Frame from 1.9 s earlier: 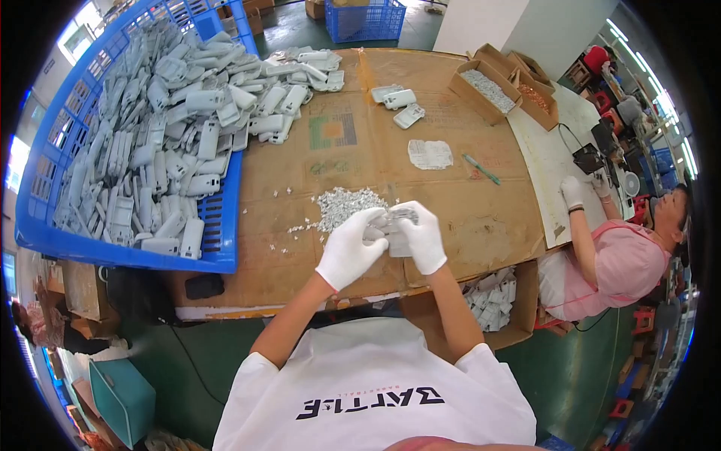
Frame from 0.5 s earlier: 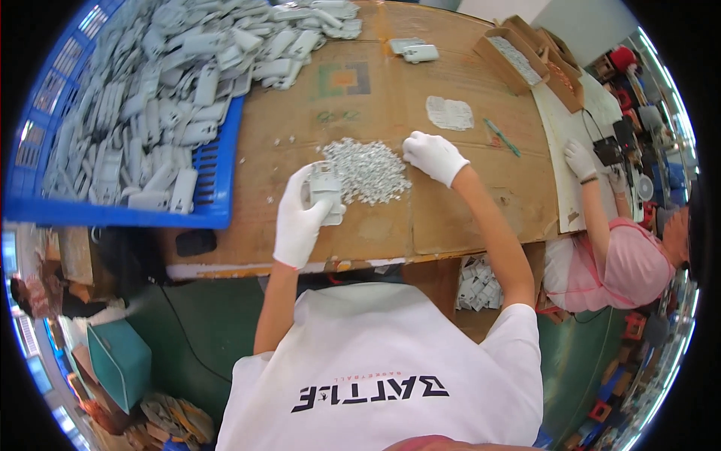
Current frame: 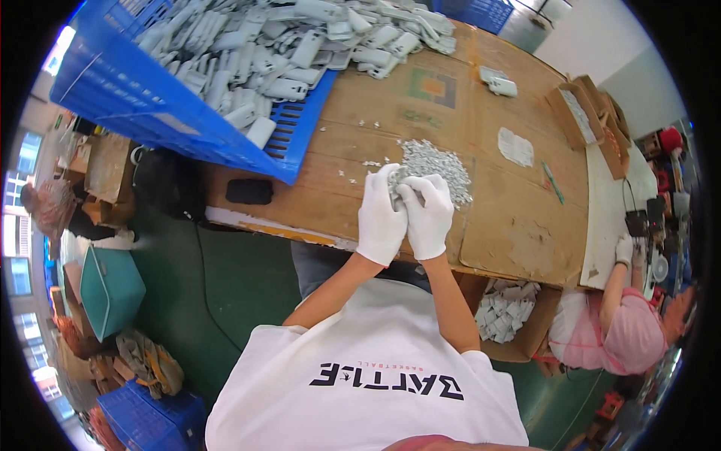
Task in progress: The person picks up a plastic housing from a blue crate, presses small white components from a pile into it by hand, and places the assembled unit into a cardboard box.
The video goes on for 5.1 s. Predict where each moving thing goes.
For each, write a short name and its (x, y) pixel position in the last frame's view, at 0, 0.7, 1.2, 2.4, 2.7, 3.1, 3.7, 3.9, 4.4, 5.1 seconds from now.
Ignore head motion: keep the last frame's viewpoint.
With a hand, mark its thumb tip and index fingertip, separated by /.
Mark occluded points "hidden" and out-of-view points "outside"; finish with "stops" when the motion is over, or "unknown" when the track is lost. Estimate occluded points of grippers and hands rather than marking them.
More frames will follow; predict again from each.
white plastic housing: (399, 192) (407, 204) (402, 205) (416, 202) (421, 201) (511, 206) (585, 213) stops
white plastic housing: (504, 87) (504, 87) (504, 87) (504, 87) (504, 87) (504, 87) (485, 99) (452, 97) (353, 125) (356, 175)
white plastic housing: hidden hidden hidden hidden hidden hidden (484, 105) (456, 115) stops
left hand: (400, 196)/(394, 167) (401, 204)/(402, 191) (399, 198)/(394, 195) (408, 208)/(408, 190) (417, 206)/(420, 191) (489, 127)/(495, 105) (473, 99)/(471, 98) (440, 90)/(440, 87) (342, 121)/(339, 115) (357, 173)/(360, 160)
right hand: (404, 189)/(408, 183) (410, 201)/(411, 184) (408, 203)/(404, 187) (413, 198)/(408, 192) (416, 199)/(414, 196) (571, 191)/(574, 193) (494, 179)/(499, 165) (438, 188)/(439, 174) (454, 161)/(454, 165) (466, 146)/(470, 146)

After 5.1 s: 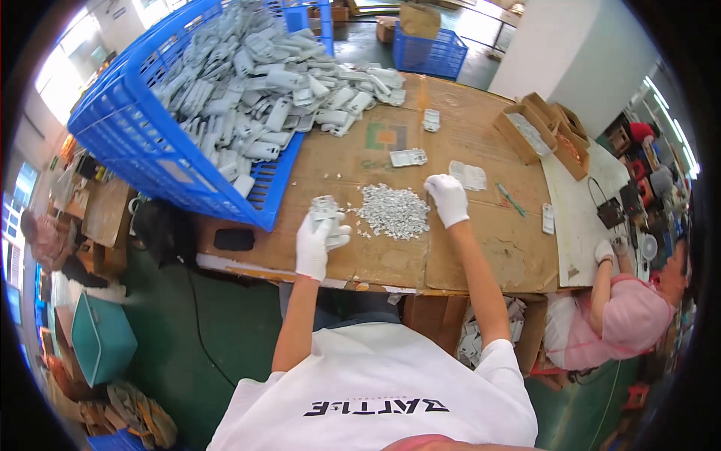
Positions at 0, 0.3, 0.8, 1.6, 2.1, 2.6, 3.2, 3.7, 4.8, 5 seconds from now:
white plastic housing: (328, 219) (358, 232) (371, 229) (386, 187) (386, 177) (385, 178) (396, 183) (395, 183) (538, 215) (555, 220)
white plastic housing: (408, 158) (408, 158) (408, 158) (408, 158) (408, 158) (408, 158) (408, 158) (408, 158) (408, 152) (391, 183)
left hand: (329, 218)/(331, 207) (358, 233)/(362, 219) (368, 227)/(368, 210) (387, 193)/(385, 175) (383, 177)/(384, 168) (384, 178)/(388, 169) (398, 189)/(401, 169) (394, 189)/(395, 175) (404, 157)/(394, 155) (382, 181)/(388, 185)
right hand: (427, 185)/(430, 185) (440, 181)/(443, 179) (385, 216)/(381, 208) (388, 185)/(391, 176) (390, 179)/(396, 163) (391, 180)/(392, 168) (402, 187)/(398, 173) (394, 186)/(392, 175) (524, 192)/(528, 178) (444, 215)/(444, 207)

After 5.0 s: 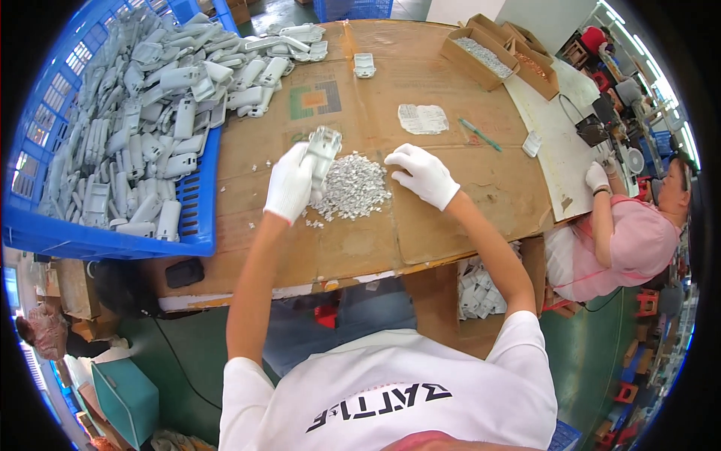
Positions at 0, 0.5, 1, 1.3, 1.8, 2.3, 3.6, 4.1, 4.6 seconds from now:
white plastic housing: (321, 154) (318, 240) (320, 237) (323, 236) (323, 235) (326, 236) (324, 223) (326, 223) (328, 211)
left hand: (308, 157)/(319, 158) (309, 236)/(322, 233) (311, 235)/(324, 230) (313, 235)/(325, 229) (320, 243)/(312, 211) (326, 242)/(313, 216) (319, 221)/(313, 211) (322, 224)/(315, 206) (329, 220)/(318, 199)
right hand: (396, 172)/(392, 162) (393, 195)/(391, 186) (402, 185)/(402, 182) (408, 182)/(405, 180) (376, 212)/(374, 210) (371, 191)/(368, 185) (329, 217)/(321, 201) (328, 214)/(319, 207) (328, 209)/(323, 205)

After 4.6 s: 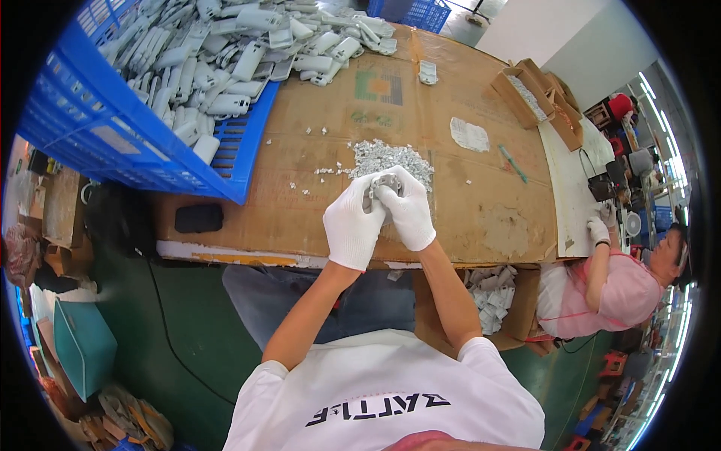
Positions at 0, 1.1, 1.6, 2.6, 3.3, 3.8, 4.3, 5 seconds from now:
white plastic housing: (383, 191) (561, 186) (561, 186) (561, 186) hidden hidden hidden hidden
white plastic housing: (428, 72) (412, 94) (390, 105) (403, 188) (392, 194) (388, 187) (409, 171) (556, 173)
left hand: (381, 199)/(376, 176) (403, 95)/(399, 97) (381, 107)/(372, 84) (398, 183)/(392, 163) (387, 181)/(384, 170) (382, 182)/(385, 158) (398, 176)/(401, 154) (331, 78)/(329, 58)
right hand: (381, 189)/(376, 185) (473, 187)/(473, 178) (465, 187)/(465, 186) (401, 175)/(403, 169) (395, 178)/(392, 170) (389, 176)/(383, 162) (399, 170)/(393, 162) (550, 175)/(554, 170)

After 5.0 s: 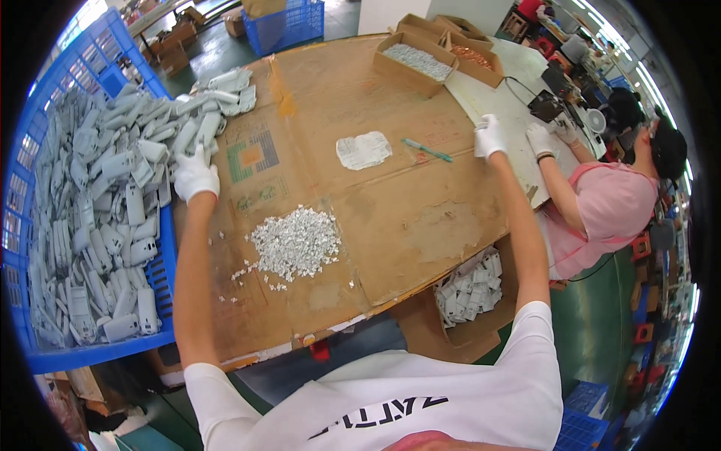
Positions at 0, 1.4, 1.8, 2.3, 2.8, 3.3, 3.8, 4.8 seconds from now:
white plastic housing: (484, 124) (487, 163) (487, 163) (487, 163) (487, 163) hidden hidden hidden
white plastic housing: hidden (321, 277) (317, 273) (312, 275) (319, 271) (316, 262) (328, 252) (375, 214)
left hand: (212, 164)/(200, 146) (313, 292)/(295, 266) (314, 286)/(300, 270) (299, 291)/(294, 279) (299, 288)/(294, 277) (305, 284)/(292, 269) (324, 270)/(313, 253) (375, 223)/(369, 203)
right hand: (481, 127)/(483, 118) (350, 225)/(351, 224) (307, 275)/(308, 275) (305, 284)/(293, 271) (308, 281)/(293, 272) (305, 278)/(288, 265) (321, 262)/(309, 251) (379, 251)/(382, 239)

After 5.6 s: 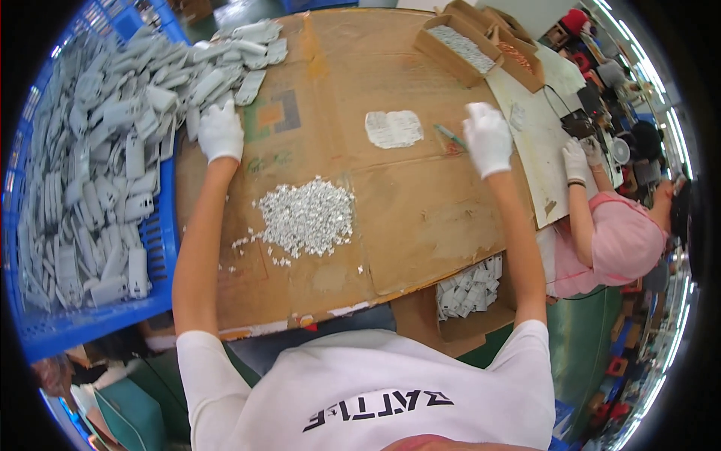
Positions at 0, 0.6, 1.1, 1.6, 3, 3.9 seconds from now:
white plastic housing: (214, 113) (239, 265) (253, 287) (271, 284) (267, 279) (276, 294)
left hand: (234, 115)/(230, 106) (248, 263)/(246, 256) (255, 283)/(238, 272) (276, 269)/(265, 252) (286, 261)/(273, 246) (280, 267)/(277, 263)
right hand: (468, 127)/(471, 118) (364, 213)/(364, 207) (360, 229)/(358, 225) (368, 216)/(369, 212) (284, 248)/(279, 243) (286, 268)/(273, 262)

